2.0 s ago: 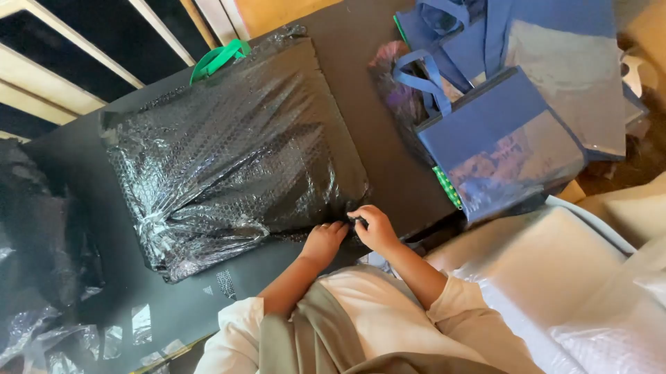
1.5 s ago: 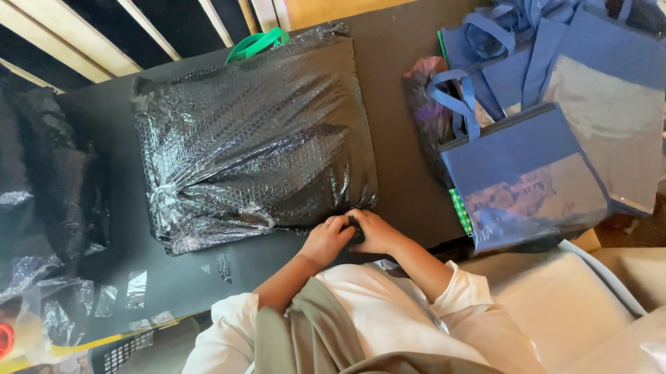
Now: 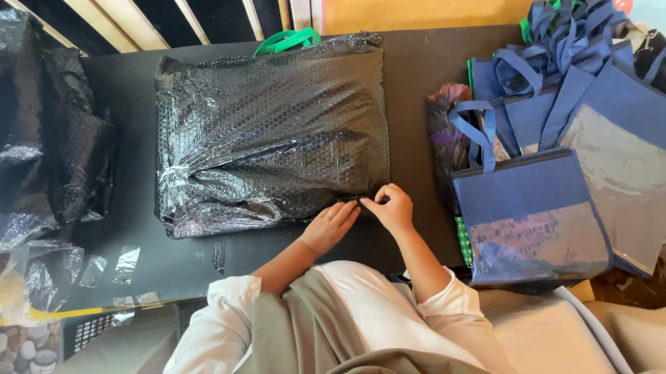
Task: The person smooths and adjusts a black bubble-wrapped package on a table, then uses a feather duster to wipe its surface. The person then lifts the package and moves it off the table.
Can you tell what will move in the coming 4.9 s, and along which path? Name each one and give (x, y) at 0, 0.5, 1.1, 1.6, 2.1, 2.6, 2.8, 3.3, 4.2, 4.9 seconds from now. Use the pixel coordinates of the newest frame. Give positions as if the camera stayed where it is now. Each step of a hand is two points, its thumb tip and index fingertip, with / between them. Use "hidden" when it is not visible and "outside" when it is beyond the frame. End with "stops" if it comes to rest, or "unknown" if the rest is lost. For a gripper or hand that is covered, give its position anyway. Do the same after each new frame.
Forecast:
black bubble-wrapped package: (273, 135) (273, 138) (295, 135) (290, 134) (291, 138) (280, 140) stops
strip of clear tape: (123, 304) (123, 304) (123, 304) (123, 315) (125, 307) (216, 264) (304, 246) (349, 202) (353, 199) (352, 204)
left hand: (351, 218)/(360, 210) (333, 228)/(338, 219) (136, 336)/(133, 346) (132, 312)/(132, 317) (131, 310)/(131, 314) (209, 267)/(208, 260) (301, 246)/(300, 241) (345, 210)/(346, 192) (356, 210)/(350, 193) outside/(311, 357)
right hand: (364, 203)/(379, 203) (359, 199)/(384, 202) (368, 193)/(392, 198) (368, 193)/(392, 200) (370, 194)/(392, 201) (364, 199)/(388, 203) (361, 200)/(387, 204) (359, 197)/(386, 202) (356, 191)/(381, 202) (389, 183)/(399, 196)

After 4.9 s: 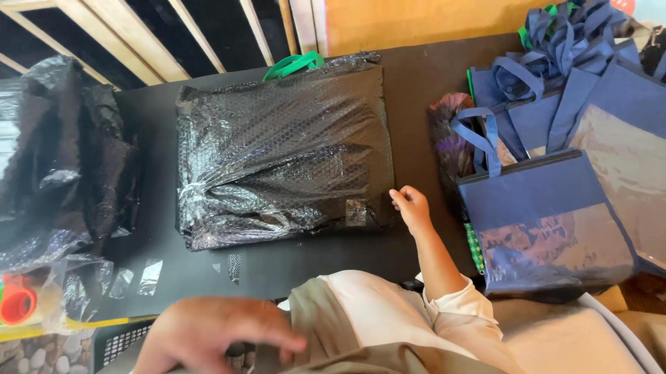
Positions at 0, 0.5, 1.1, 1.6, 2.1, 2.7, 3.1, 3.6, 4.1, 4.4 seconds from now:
black bubble-wrapped package: (285, 154) (283, 148) (288, 148) (286, 153) (288, 148) (287, 140) (298, 151) (300, 148) (304, 150) (303, 142)
right hand: (391, 192)/(402, 203) (379, 180)/(391, 169) (380, 165)/(390, 148) (367, 154)/(363, 137) (325, 235)/(323, 213) (339, 235)/(343, 242) (375, 215)/(386, 198) (403, 231)/(407, 217) (367, 183)/(362, 172) (326, 154)/(329, 158)

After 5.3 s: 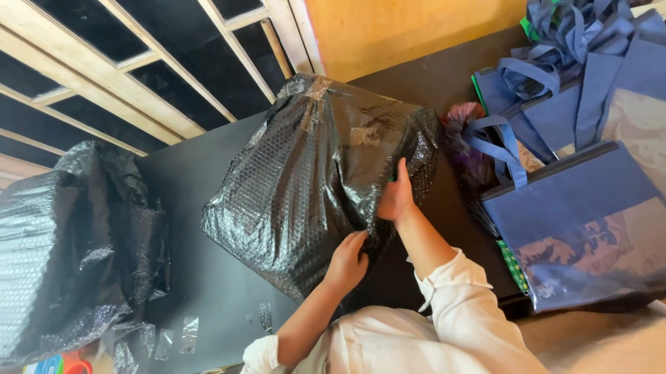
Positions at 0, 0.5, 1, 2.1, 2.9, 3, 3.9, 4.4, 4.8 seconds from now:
left hand: (362, 254)/(367, 231) (364, 254)/(374, 231) (363, 260)/(372, 241) (328, 269)/(315, 242) (329, 262)/(328, 254) (325, 255)/(324, 247) (318, 243)/(319, 228) (319, 242)/(321, 241) (320, 230)/(317, 231)
right hand: (401, 160)/(367, 171) (386, 160)/(392, 163) (396, 180)/(406, 169) (385, 235)/(380, 223) (355, 284)/(336, 236) (351, 268)/(337, 233) (345, 238)/(343, 237) (363, 232)/(360, 228) (361, 228)/(361, 223)

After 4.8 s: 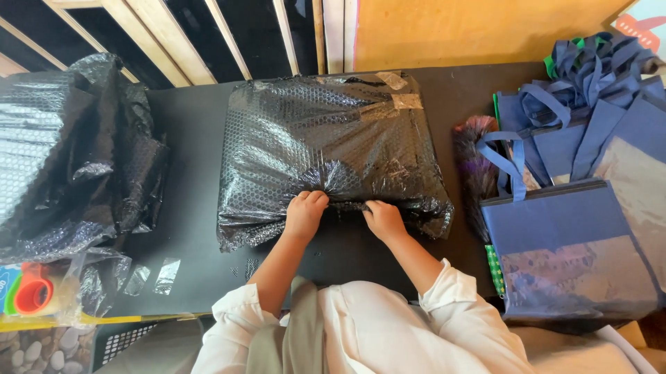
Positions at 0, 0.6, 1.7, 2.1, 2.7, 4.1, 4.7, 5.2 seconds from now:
strip of clear tape: hidden hidden (190, 316) (190, 316) (189, 325) hidden (345, 208) (343, 200)
left hand: (327, 202)/(324, 202) (325, 204)/(323, 198) (203, 337)/(207, 337) (182, 329)/(173, 329) (186, 336)/(186, 339) (336, 241)/(336, 235) (337, 213)/(338, 205) (333, 201)/(334, 183)
right hand: (365, 210)/(365, 205) (358, 197)/(359, 194) (361, 195)/(367, 189) (361, 195)/(366, 188) (362, 194)/(368, 189) (355, 199)/(362, 192) stops

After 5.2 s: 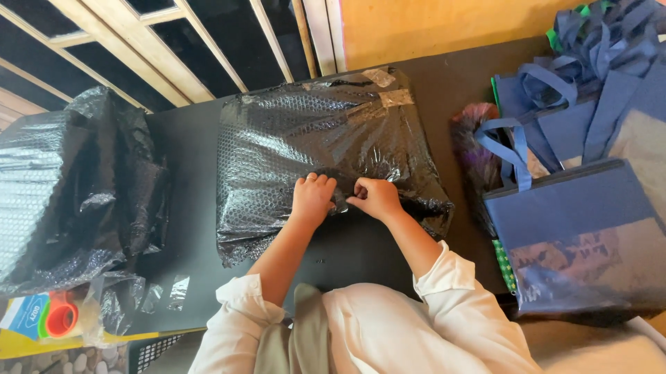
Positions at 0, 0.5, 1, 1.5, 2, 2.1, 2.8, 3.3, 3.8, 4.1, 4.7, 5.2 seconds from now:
black bubble-wrapped package: (328, 161) (327, 162) (327, 159) (328, 159) (331, 163) (329, 164) (324, 159) (317, 158) (315, 158) (313, 154) stops
left hand: (330, 206)/(329, 188) (329, 205)/(326, 188) (316, 196)/(304, 167) (227, 233)/(214, 229) (245, 252)/(238, 249) (241, 257)/(232, 252) (262, 271)/(254, 248) (277, 260)/(268, 237) (274, 252)/(275, 245) (270, 251)/(268, 240) (259, 259)/(252, 253) (255, 247)/(251, 244)
right hand: (351, 202)/(357, 194) (342, 201)/(341, 188) (338, 211)/(330, 184) (330, 219)/(328, 181) (336, 239)/(328, 220) (310, 259)/(296, 242) (276, 246)/(266, 239) (271, 259)/(270, 262) (249, 247)/(248, 248) (248, 235)/(246, 235) (251, 231)/(250, 231) (244, 233)/(245, 233)

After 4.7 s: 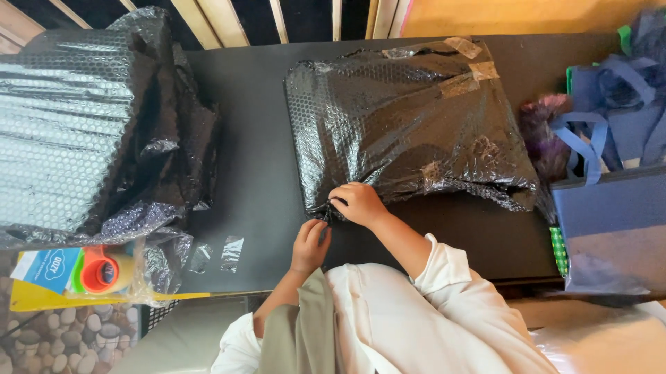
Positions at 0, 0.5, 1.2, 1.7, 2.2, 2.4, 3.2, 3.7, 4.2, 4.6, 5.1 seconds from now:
black bubble-wrapped package: (406, 125) (407, 124) (410, 124) (409, 123) (410, 124) (411, 124) (409, 129) (406, 130) (399, 134) stops
strip of clear tape: (231, 253) (231, 253) (231, 253) (231, 253) (231, 253) (231, 253) (231, 253) (231, 253) (231, 253) (239, 247) (226, 269)
left hand: (330, 228)/(326, 221) (323, 216)/(322, 212) (330, 218)/(325, 210) (316, 215)/(319, 208) (329, 211)/(324, 202) (329, 209)/(326, 200) (263, 217)/(261, 210) (185, 296)/(177, 294) (234, 242)/(232, 225) (236, 239)/(238, 238) (221, 271)/(223, 270)
right hand: (332, 200)/(331, 199) (330, 202)/(332, 201) (324, 212)/(329, 208) (326, 205)/(331, 203) (326, 198)/(331, 198) (327, 197)/(331, 192) (333, 225)/(320, 200) (333, 227)/(324, 197) (330, 229)/(326, 198) (329, 231)/(325, 201) (335, 229)/(322, 201)

